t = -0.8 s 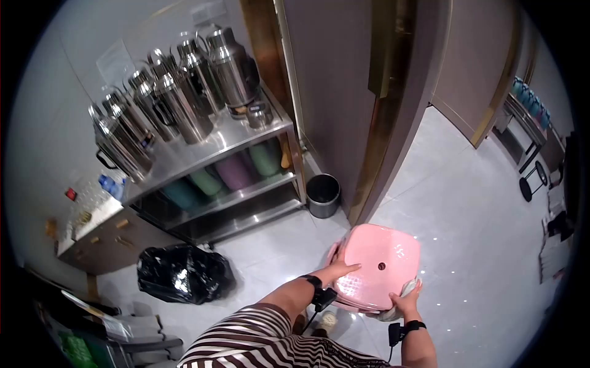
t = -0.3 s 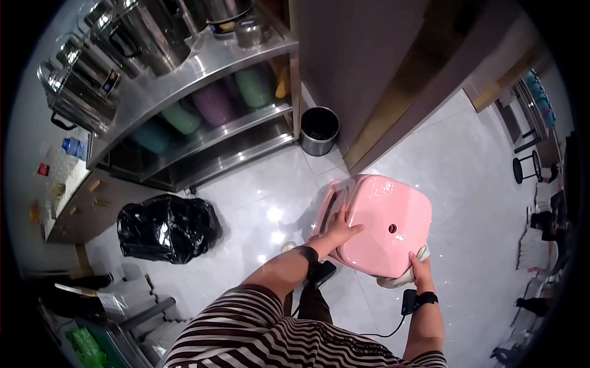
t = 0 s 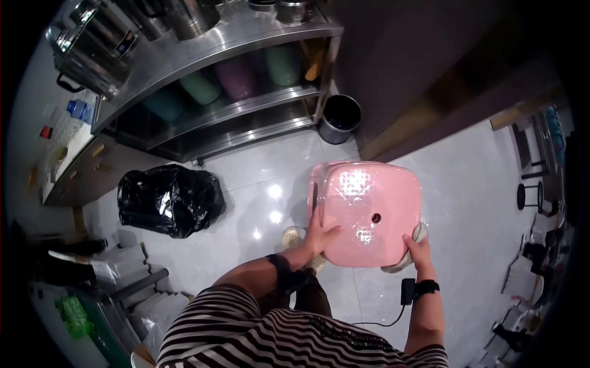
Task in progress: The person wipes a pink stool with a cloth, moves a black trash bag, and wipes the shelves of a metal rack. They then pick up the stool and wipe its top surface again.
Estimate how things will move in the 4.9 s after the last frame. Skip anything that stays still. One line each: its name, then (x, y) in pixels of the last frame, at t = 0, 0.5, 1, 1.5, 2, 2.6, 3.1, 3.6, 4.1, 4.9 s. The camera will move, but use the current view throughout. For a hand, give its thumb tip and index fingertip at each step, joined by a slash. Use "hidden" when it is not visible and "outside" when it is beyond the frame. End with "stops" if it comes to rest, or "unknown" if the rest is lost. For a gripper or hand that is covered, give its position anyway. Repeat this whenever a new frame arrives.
pink plastic stool: (371, 215) (321, 171) (312, 170) (311, 171) (306, 169) (302, 174) stops
white cloth with blue and orange print: (409, 251) (371, 167) (371, 168) (370, 155) (334, 149) (244, 138) (289, 141) (286, 135) stops
black trash bag: (171, 201) (171, 201) (171, 201) (171, 201) (171, 201) (171, 201) (171, 201) (171, 201) (171, 201) (205, 205)
left hand: (339, 228)/(325, 207) (295, 195)/(273, 184) (276, 201)/(266, 185) (263, 355)/(266, 355) (255, 350)/(255, 349) (234, 331)/(237, 330) (179, 289)/(181, 288) (172, 267)/(172, 268) (171, 237)/(169, 247) (240, 237)/(238, 238)
right hand: (405, 237)/(415, 225) (359, 164)/(373, 150) (357, 161)/(373, 148) (353, 162)/(374, 147) (349, 163)/(355, 156) (276, 125)/(288, 99) (289, 160)/(298, 136) (282, 150)/(294, 129) (282, 153)/(289, 131) (280, 152)/(286, 130)

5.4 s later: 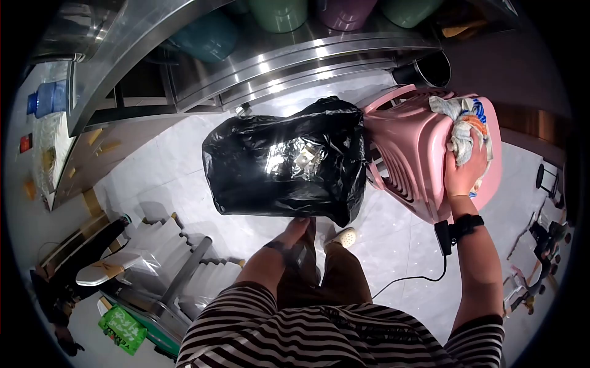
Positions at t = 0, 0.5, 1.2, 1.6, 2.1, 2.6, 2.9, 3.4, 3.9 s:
pink plastic stool: (438, 152) (438, 152) (456, 153) (456, 162) (450, 157) (471, 174) stops
white cloth with blue and orange print: (466, 127) (467, 127) (471, 132) (486, 131) (504, 148) (512, 192) stops
black trash bag: (287, 163) (299, 151) stops
left hand: (310, 221)/(310, 224) (363, 203)/(366, 202) (436, 145)/(442, 131) (434, 143)/(437, 119) (439, 132)/(422, 121) (487, 134)/(480, 124) stops
right hand: (452, 151)/(472, 128) (450, 151)/(472, 129) (448, 157)/(470, 132) (484, 158)/(493, 138) (501, 154)/(503, 149) (511, 191)/(511, 194) stops

